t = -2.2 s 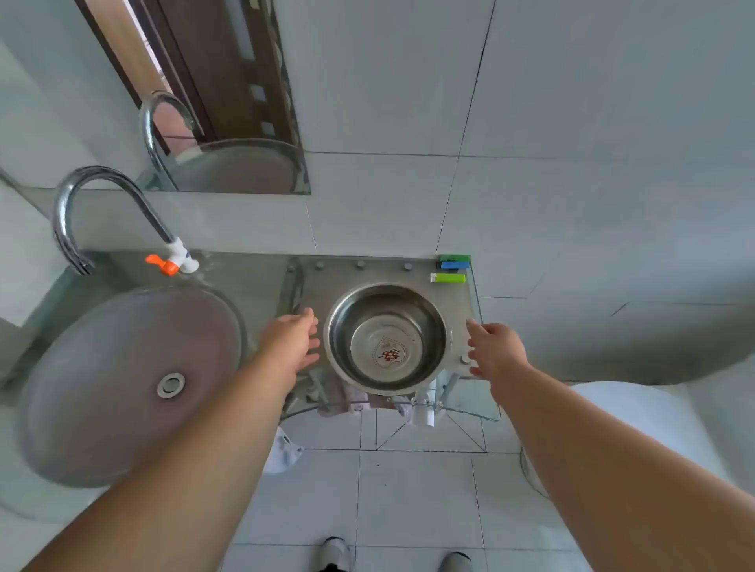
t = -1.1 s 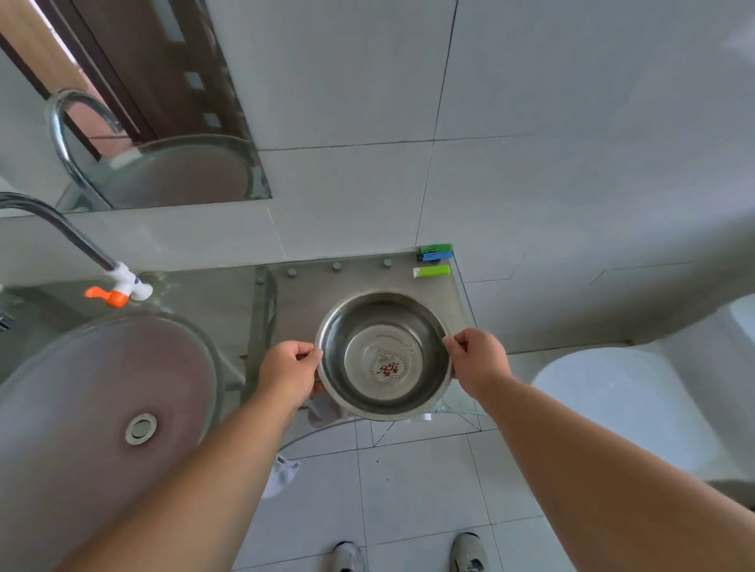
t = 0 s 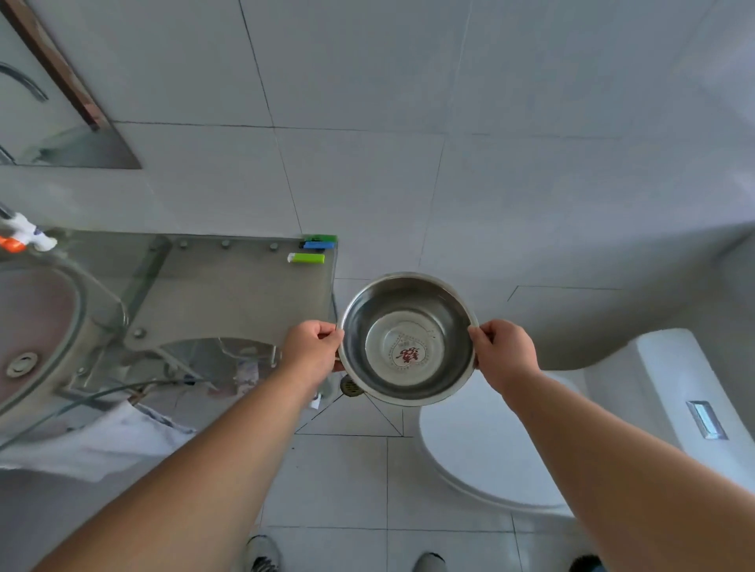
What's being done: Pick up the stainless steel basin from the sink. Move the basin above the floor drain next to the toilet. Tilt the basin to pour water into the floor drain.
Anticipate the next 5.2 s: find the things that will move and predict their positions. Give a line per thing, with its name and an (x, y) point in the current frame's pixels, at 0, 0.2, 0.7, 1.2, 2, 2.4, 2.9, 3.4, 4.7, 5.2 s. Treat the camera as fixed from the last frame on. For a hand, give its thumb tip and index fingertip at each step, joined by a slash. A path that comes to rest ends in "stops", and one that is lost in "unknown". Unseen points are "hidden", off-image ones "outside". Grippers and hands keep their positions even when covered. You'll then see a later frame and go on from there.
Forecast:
stainless steel basin: (408, 339) (437, 352) (426, 401) (383, 431) (367, 447) (365, 445) (360, 428) (358, 423) (359, 418) (358, 417)
left hand: (335, 331)/(341, 335) (364, 346)/(369, 349) (364, 396)/(368, 396) (327, 425)/(335, 428) (321, 443)/(326, 444) (328, 440)/(333, 442) (327, 426)/(330, 425) (325, 419)/(328, 418) (328, 414)/(337, 413) (326, 414)/(332, 412)
right hand: (477, 329)/(476, 352) (504, 342)/(505, 365) (484, 394)/(484, 411) (433, 428)/(430, 437) (406, 448)/(402, 458) (399, 445)/(395, 451) (391, 425)/(388, 430) (389, 420)/(387, 426) (389, 414)/(388, 420) (388, 413)/(387, 419)

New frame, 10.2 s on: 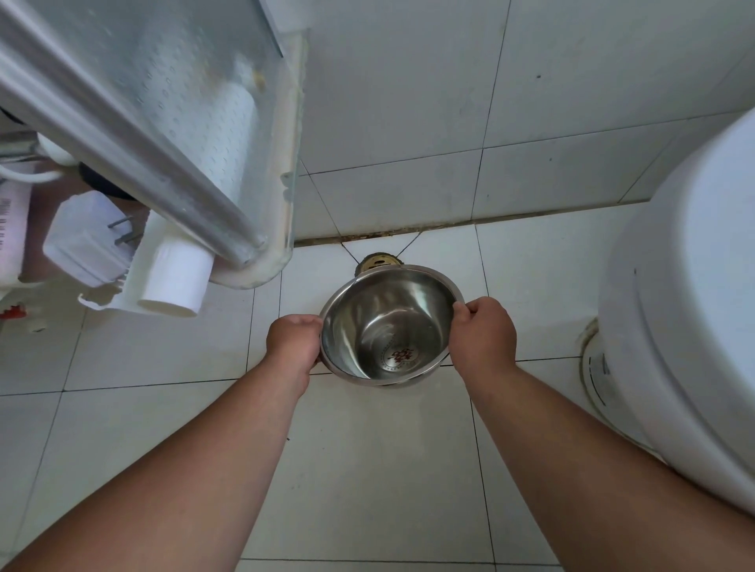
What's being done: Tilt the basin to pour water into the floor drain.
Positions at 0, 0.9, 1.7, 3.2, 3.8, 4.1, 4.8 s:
left hand: (321, 333)/(330, 328) (317, 330)/(326, 320) (315, 327)/(327, 319) (312, 322)/(319, 322) stops

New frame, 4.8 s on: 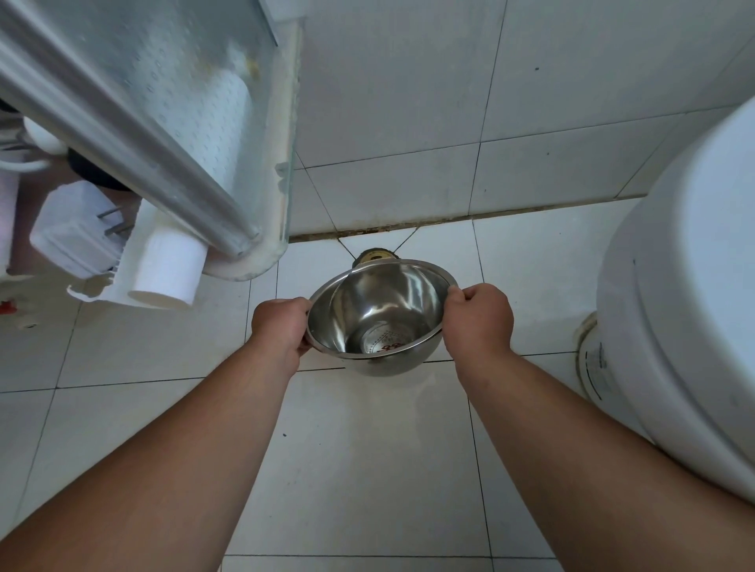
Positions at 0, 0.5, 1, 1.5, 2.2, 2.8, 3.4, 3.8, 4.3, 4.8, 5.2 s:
stainless steel basin: (381, 316) (380, 315) (380, 315) (378, 313) (375, 310) (374, 306) (375, 304) stops
left hand: (310, 316)/(311, 315) (308, 314)/(309, 313) (310, 314)/(308, 313) (307, 308)/(307, 307) (304, 309)/(308, 306) (305, 303)/(309, 302) (301, 298)/(306, 294) (299, 300)/(302, 297) (298, 300)/(305, 296) (302, 290)/(301, 290) (307, 281)/(312, 284)
right hand: (460, 292)/(464, 315) (461, 291)/(464, 312) (461, 287)/(462, 307) (458, 278)/(463, 303) (455, 263)/(457, 298) (455, 258)/(443, 292) (464, 256)/(460, 294) (467, 246)/(439, 284) (462, 277)/(446, 293) (466, 270)/(457, 293) (466, 267)/(454, 291)

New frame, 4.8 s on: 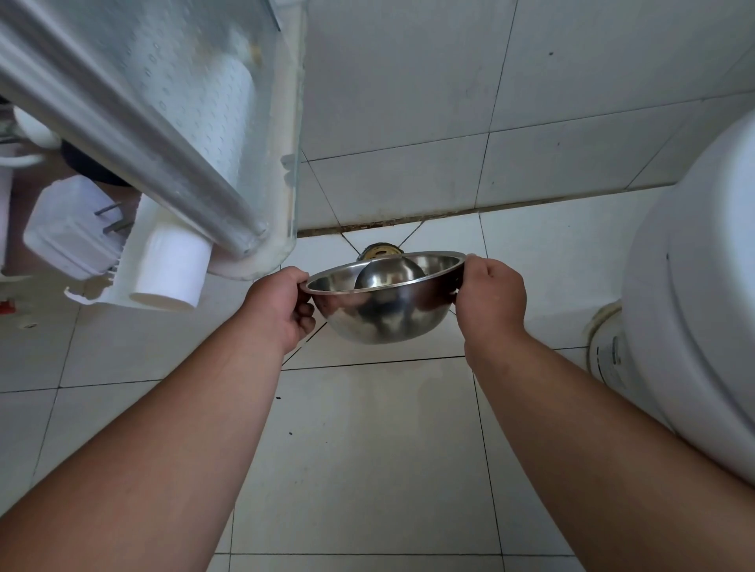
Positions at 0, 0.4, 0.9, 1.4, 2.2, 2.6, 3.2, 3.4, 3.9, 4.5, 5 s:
stainless steel basin: (383, 297) (383, 295) (380, 291) (379, 282) (376, 257) (376, 252) (378, 254) (379, 264) (378, 275) (388, 286) (420, 358)
left hand: (307, 287)/(306, 287) (312, 278)/(317, 280) (305, 267)/(318, 274) (293, 249)/(318, 262) (287, 237)/(321, 253) (279, 233)/(321, 264) (280, 240)/(320, 265) (282, 238)/(320, 264) (287, 259)/(318, 267) (308, 280)/(324, 283) (321, 372)/(323, 368)
right hand: (477, 265)/(468, 289) (476, 263)/(465, 288) (474, 245)/(449, 280) (461, 268)/(452, 284) (454, 264)/(444, 234) (454, 257)/(442, 231) (452, 254)/(435, 252) (463, 241)/(438, 267) (457, 259)/(472, 298) (469, 293)/(475, 321) (539, 361)/(520, 377)

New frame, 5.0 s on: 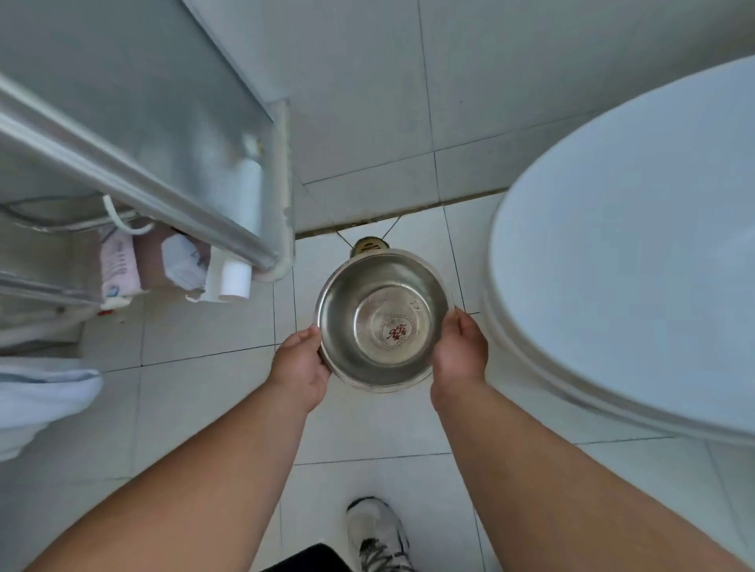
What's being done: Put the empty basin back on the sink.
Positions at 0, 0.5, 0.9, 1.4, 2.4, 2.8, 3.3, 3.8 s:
stainless steel basin: (382, 320) (369, 457) hidden hidden hidden outside outside outside
left hand: (323, 334)/(324, 331) (187, 462)/(207, 462) unknown
right hand: (451, 315)/(441, 326) (616, 480)/(530, 482) unknown

